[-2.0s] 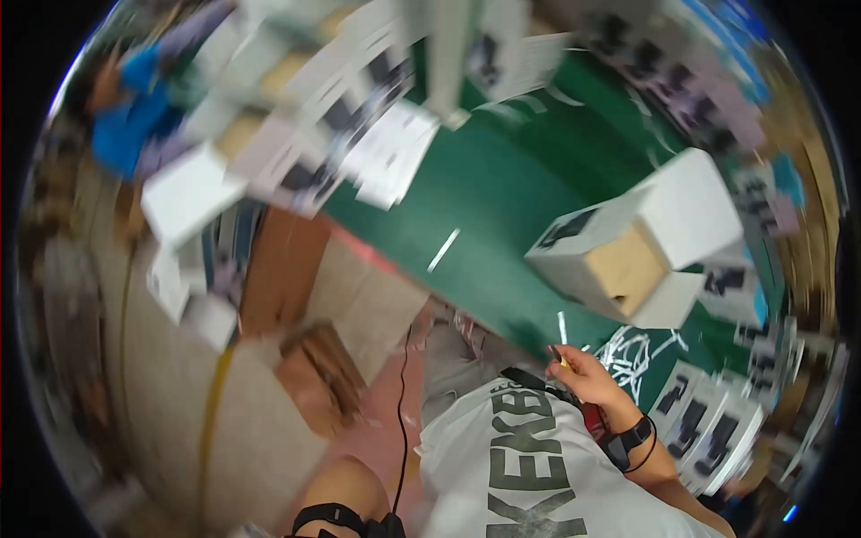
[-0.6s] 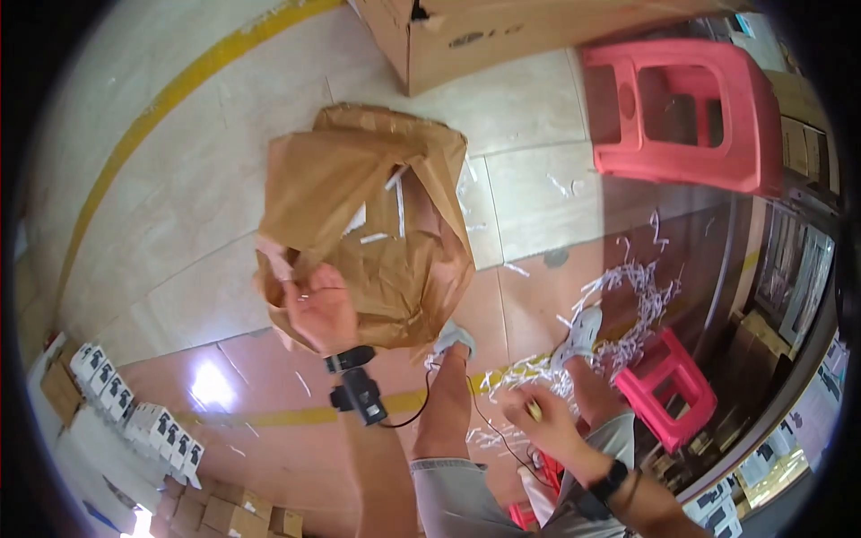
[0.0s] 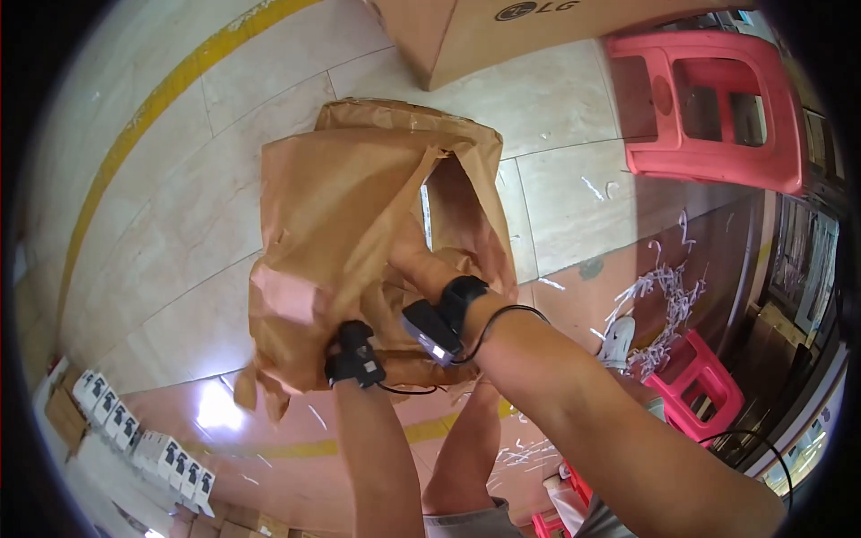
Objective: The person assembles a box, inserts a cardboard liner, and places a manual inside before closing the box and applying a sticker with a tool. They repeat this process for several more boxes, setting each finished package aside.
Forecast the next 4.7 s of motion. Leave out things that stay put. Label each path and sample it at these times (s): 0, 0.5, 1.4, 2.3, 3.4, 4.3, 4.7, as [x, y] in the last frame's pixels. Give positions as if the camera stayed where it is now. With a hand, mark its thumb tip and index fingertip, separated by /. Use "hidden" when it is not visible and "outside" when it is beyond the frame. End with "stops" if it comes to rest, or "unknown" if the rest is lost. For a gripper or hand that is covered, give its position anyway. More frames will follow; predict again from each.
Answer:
yellow utility knife: hidden hidden hidden [758, 468] [444, 323] hidden hidden
brown paper wrapping: [370, 256] [372, 254] hidden hidden [252, 357] hidden outside
left hand: [355, 287]/[349, 285] [377, 281]/[381, 269] unknown
right hand: [359, 224]/[364, 215] [367, 249]/[381, 246] unknown

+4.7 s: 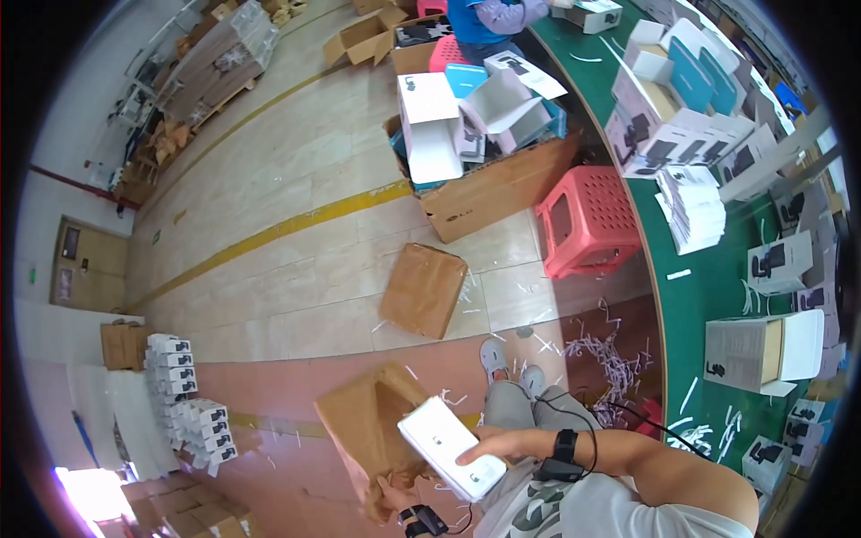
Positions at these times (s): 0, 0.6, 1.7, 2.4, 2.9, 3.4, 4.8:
yellow utility knife: hidden hidden hidden [701, 271] [675, 296] [705, 451] [769, 398]
stack of white manuals: [451, 448] [641, 318] [683, 305] [706, 233] [718, 241] [712, 254] [710, 248]
left hand: [377, 473]/[370, 470] [622, 319]/[630, 307] [703, 206]/[701, 207] [480, 246]/[475, 236] [707, 253]/[716, 219] [701, 277]/[716, 243] [734, 390]/[761, 381]
right hand: [456, 463]/[447, 452] [649, 337]/[618, 310] [683, 313]/[662, 304] [694, 242]/[703, 265] [668, 290]/[675, 282] [719, 440]/[717, 430] [766, 393]/[769, 397]

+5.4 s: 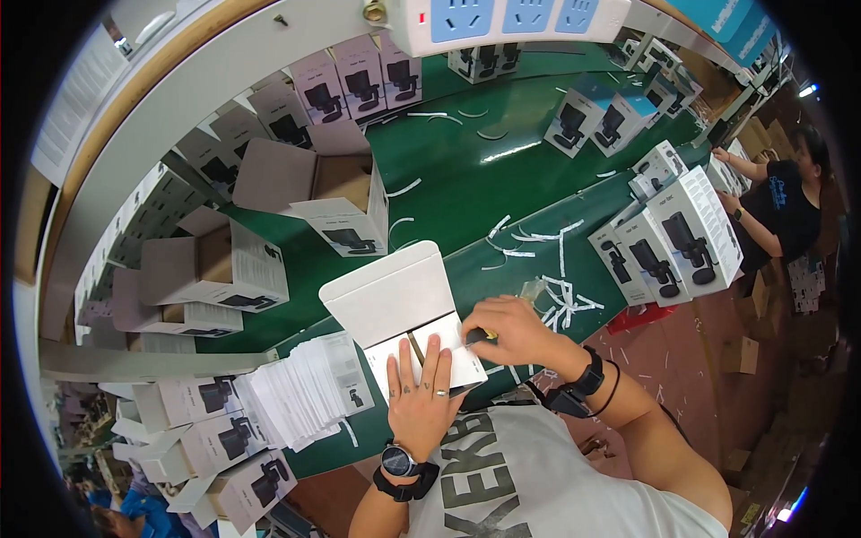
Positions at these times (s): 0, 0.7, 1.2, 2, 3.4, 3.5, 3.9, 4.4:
yellow utility knife: [484, 335] [388, 345] [381, 365] [499, 372] [514, 375] [515, 375] [467, 341] hidden
white product box with blue lid: [424, 355] [412, 359] [418, 357] [410, 371] [421, 360] [424, 358] [417, 352] [426, 353]
left hand: [461, 391]/[446, 351] [451, 410]/[445, 373] [443, 409]/[443, 376] [419, 413]/[388, 378] [455, 396]/[449, 354] [453, 392]/[446, 349] [456, 388]/[441, 346] [449, 394]/[436, 343]
right hand: [475, 350]/[477, 338] [392, 349]/[388, 341] [383, 372]/[379, 362] [468, 393]/[451, 364] [475, 388]/[469, 369] [484, 372]/[486, 344] [472, 344]/[464, 321] [476, 343]/[468, 331]

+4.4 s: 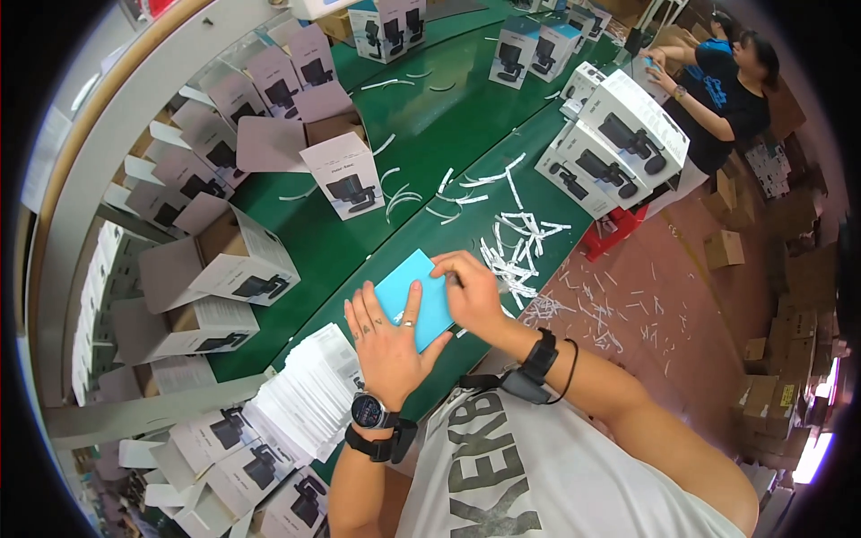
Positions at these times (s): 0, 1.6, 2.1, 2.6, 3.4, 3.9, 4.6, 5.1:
yellow utility knife: hidden [542, 265] [532, 265] [527, 267] [517, 271] [495, 285] [464, 256] [437, 236]
white product box with blue lid: [410, 303] [468, 88] [461, 83] stops
white product box with blue lid: [340, 164] [340, 164] [344, 160] [419, 264] [391, 303] stops
white folded manual: hidden hidden hidden [297, 389] [284, 436] [337, 337] hidden hidden
left hand: [445, 335]/[416, 287] [473, 128]/[449, 85] [364, 163]/[352, 137] [324, 365]/[297, 356] [304, 438]/[282, 437] [362, 368]/[326, 360] [371, 353]/[329, 340] [442, 332]/[411, 290]
right hand: [454, 279]/[442, 269] [542, 243]/[537, 238] [522, 242]/[513, 241] [446, 254]/[447, 218] [494, 292]/[485, 272] [482, 292]/[469, 282] [443, 274]/[434, 260] [424, 249]/[427, 241]

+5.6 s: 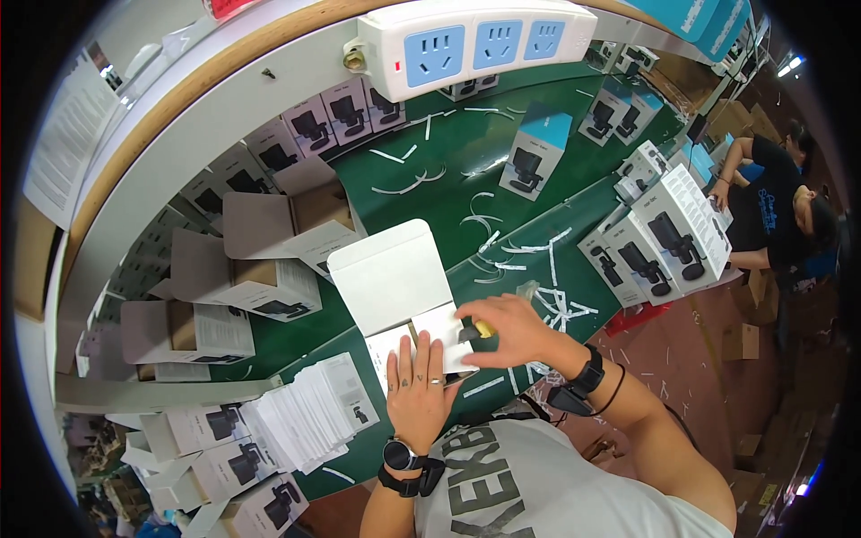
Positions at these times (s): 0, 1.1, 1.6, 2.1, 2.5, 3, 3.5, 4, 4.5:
yellow utility knife: [479, 328] [376, 362] [552, 310] [508, 320] [477, 327] [480, 377] [481, 391] [478, 389] [475, 387]
white product box with blue lid: [421, 347] [408, 353] stops
left hand: [456, 384]/[438, 345] [445, 410]/[430, 373] [436, 412]/[423, 370] [415, 399]/[416, 366] [405, 405]/[384, 371] [389, 412]/[379, 394] [388, 413]/[378, 402] [400, 414]/[389, 395] [441, 389]/[435, 341]
right hand: [469, 339]/[472, 328] [377, 372]/[371, 361] [526, 313]/[521, 305] [583, 368]/[536, 353] [450, 327]/[432, 306] [452, 382]/[443, 358] [454, 381]/[448, 367] [463, 381]/[454, 368] [456, 384]/[448, 365]

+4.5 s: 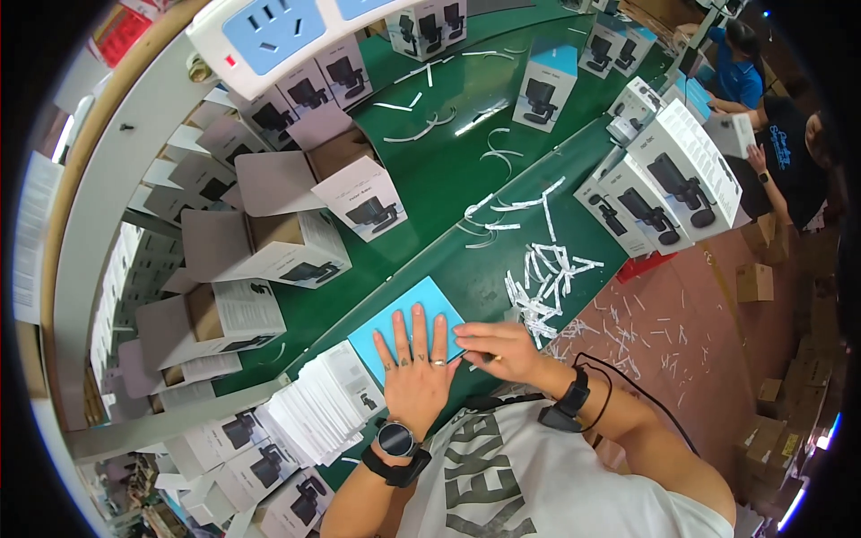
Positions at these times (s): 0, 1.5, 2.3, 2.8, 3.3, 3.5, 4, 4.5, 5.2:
yellow utility knife: [487, 356] [582, 286] [497, 213] hidden hidden hidden [494, 313] [468, 278] [563, 306]
white product box with blue lid: [408, 334] [497, 125] [492, 114] stops
white product box with blue lid: [354, 183] [354, 183] [416, 243] [449, 314] [432, 320] [428, 327] stops
white folded manual: hidden hidden hidden [331, 377] [409, 402] hidden hidden hidden hidden
left hand: [453, 361]/[438, 313] [500, 151]/[468, 112] [365, 297]/[383, 278] [336, 391]/[320, 393] [398, 396]/[352, 382] [403, 381]/[335, 372] [452, 371]/[389, 340] [479, 366]/[447, 322] [477, 369]/[439, 337]
right hand: [467, 355]/[456, 337] [595, 263]/[583, 253] [477, 232]/[485, 195] [477, 325]/[482, 291] [466, 332]/[473, 295] [467, 333]/[478, 293] [469, 330]/[472, 296] [467, 285]/[472, 277] [549, 332]/[544, 317]

